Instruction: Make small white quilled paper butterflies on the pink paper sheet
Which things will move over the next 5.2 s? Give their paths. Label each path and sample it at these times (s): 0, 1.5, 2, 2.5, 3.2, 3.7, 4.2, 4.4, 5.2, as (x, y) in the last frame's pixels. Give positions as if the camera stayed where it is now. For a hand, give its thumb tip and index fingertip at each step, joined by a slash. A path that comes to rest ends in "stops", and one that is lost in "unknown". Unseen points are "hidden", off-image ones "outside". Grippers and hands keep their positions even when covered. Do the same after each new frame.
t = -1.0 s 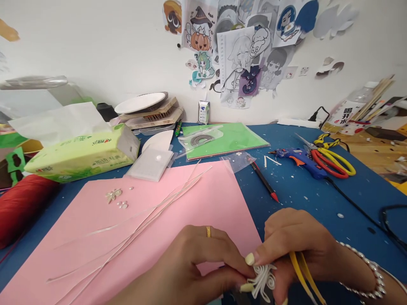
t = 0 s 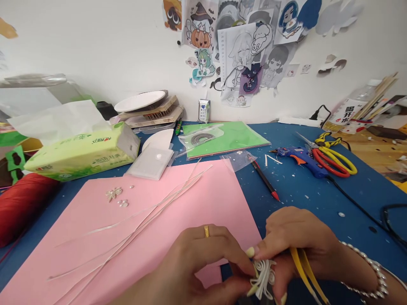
white quilled paper butterfly: (263, 279) (250, 250) (250, 253) (250, 251) (261, 280) (254, 267) (244, 234) (241, 233) (236, 233)
yellow tweezers: (303, 268) (284, 267) (286, 270) (285, 270) (266, 231) (267, 226) (271, 226) (267, 233) (258, 221)
left hand: (252, 286)/(260, 286) (251, 254)/(244, 252) (253, 259)/(246, 259) (251, 256)/(245, 256) (260, 288)/(251, 280) (255, 273)/(250, 269) (250, 248)/(246, 240) (247, 241)/(243, 239) (247, 244)/(246, 250)
right hand: (276, 303)/(257, 260) (248, 261)/(248, 241) (249, 263)/(247, 245) (250, 258)/(244, 245) (258, 272)/(252, 262) (253, 245)/(250, 250) (247, 238)/(256, 245) (244, 254)/(256, 255) (257, 231)/(249, 231)

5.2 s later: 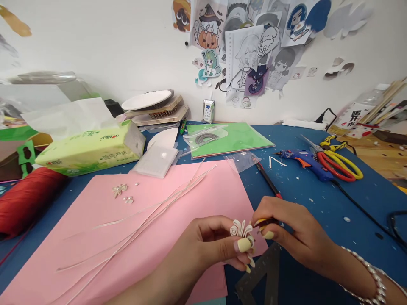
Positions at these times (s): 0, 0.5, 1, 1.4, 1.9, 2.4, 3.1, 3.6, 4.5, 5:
white quilled paper butterfly: (242, 232) (246, 237) (247, 239) (247, 241) (245, 241) (242, 237) (250, 245) (256, 263) (268, 288) (266, 302)
yellow tweezers: (264, 221) (260, 226) (259, 229) (258, 232) (256, 235) (253, 230) (264, 223) (264, 243) (271, 269) (271, 278)
left hand: (254, 244)/(252, 249) (258, 251)/(254, 246) (258, 253)/(257, 255) (259, 256)/(257, 258) (257, 254)/(251, 257) (256, 246)/(254, 251) (260, 259)/(256, 259) (266, 281)/(267, 283) (266, 280)/(262, 279) outside/(268, 304)
right hand: (263, 231)/(254, 231) (260, 234)/(256, 237) (260, 236)/(256, 240) (260, 237)/(256, 243) (255, 235)/(252, 238) (252, 232)/(248, 234) (261, 224)/(256, 231) (271, 248)/(260, 256) (274, 275)/(272, 284) outside/(271, 304)

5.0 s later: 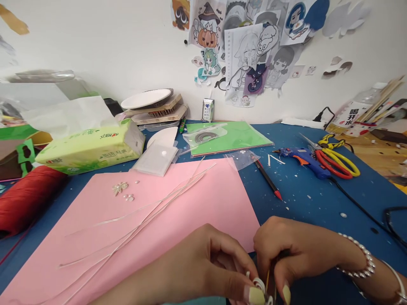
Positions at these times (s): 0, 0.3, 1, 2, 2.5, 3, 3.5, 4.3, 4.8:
white quilled paper butterfly: (264, 293) (244, 263) (233, 246) (238, 236) (239, 236) (240, 237) stops
yellow tweezers: (270, 271) (268, 231) (268, 204) (256, 224) (252, 227) (252, 229) stops
left hand: (263, 300)/(266, 295) (248, 262)/(250, 264) (246, 272)/(231, 236) (227, 237)/(230, 240) (227, 235)/(231, 241) stops
right hand: (285, 298)/(269, 297) (270, 276)/(259, 243) (253, 211)/(252, 212) (260, 222)/(254, 223) (260, 225)/(257, 227) (263, 225)/(261, 231) (263, 230)/(261, 235) stops

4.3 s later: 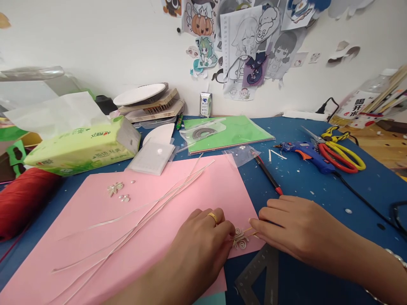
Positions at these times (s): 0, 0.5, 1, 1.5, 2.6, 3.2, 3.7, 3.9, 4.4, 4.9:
yellow tweezers: (252, 232) (252, 231) (253, 231) (252, 232) (263, 223) (252, 229) stops
left hand: (227, 232)/(231, 242) (227, 233)/(232, 242) (227, 233)/(232, 242) (227, 232)/(232, 241) (228, 235)/(227, 248) (229, 234)/(229, 245) (233, 247)/(229, 237) (235, 242)/(230, 239) (234, 240)/(231, 243) (230, 246)/(231, 247)

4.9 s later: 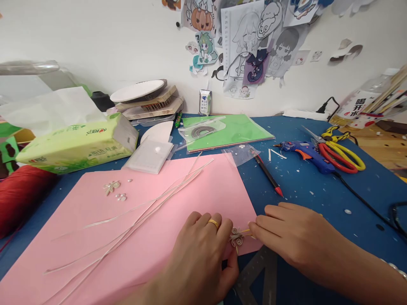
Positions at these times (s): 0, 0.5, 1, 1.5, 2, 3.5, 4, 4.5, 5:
white quilled paper butterfly: (236, 238) (236, 238) (237, 237) (236, 237) (237, 238) (233, 209) (233, 212) stops
yellow tweezers: (250, 232) (250, 233) (250, 233) (249, 232) (248, 232) (252, 212) (250, 214) stops
left hand: (229, 246)/(229, 247) (228, 244)/(228, 246) (231, 245)/(229, 246) (232, 245)/(229, 247) (232, 246)/(229, 248) (225, 217)/(226, 205) (227, 217)/(230, 208) (228, 219)/(231, 210) (229, 222)/(232, 212)
right hand: (261, 233)/(253, 237) (262, 232)/(252, 233) (262, 234)/(250, 235) (260, 234)/(252, 237) (259, 233)/(252, 238) (273, 228)/(257, 214) (270, 232)/(257, 217) stops

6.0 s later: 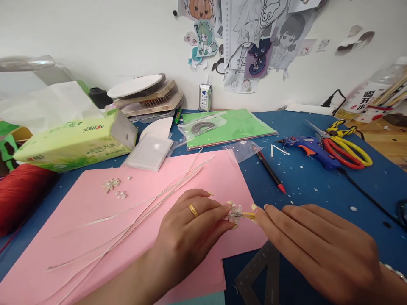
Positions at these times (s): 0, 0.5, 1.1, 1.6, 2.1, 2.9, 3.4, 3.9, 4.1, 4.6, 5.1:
white quilled paper butterfly: (234, 213) (237, 209) (241, 239) (241, 241) (241, 217) (236, 214) (233, 211) (232, 211) (230, 209) (228, 211) (226, 205)
yellow tweezers: (252, 215) (254, 210) (284, 209) (286, 208) (285, 203) (290, 210) (289, 209) (249, 211) (248, 210) (245, 210) (246, 207)
left hand: (230, 221)/(232, 213) (228, 220)/(225, 200) (219, 216)/(221, 211) (224, 231)/(236, 229) (230, 224)/(236, 218) (230, 222)/(232, 210) (227, 217)/(227, 208) (226, 216)/(228, 206) (224, 214)/(229, 205) (220, 211)/(231, 205) (218, 209)/(228, 205)
right hand: (277, 240)/(258, 222) (274, 226)/(259, 214) (273, 247)/(252, 232) (274, 245)/(252, 233) (272, 224)/(258, 214) (270, 226)/(260, 217) (269, 222)/(256, 212) (267, 218)/(250, 209) (265, 216)/(251, 208) (261, 214)/(248, 208) (261, 212)/(250, 206)

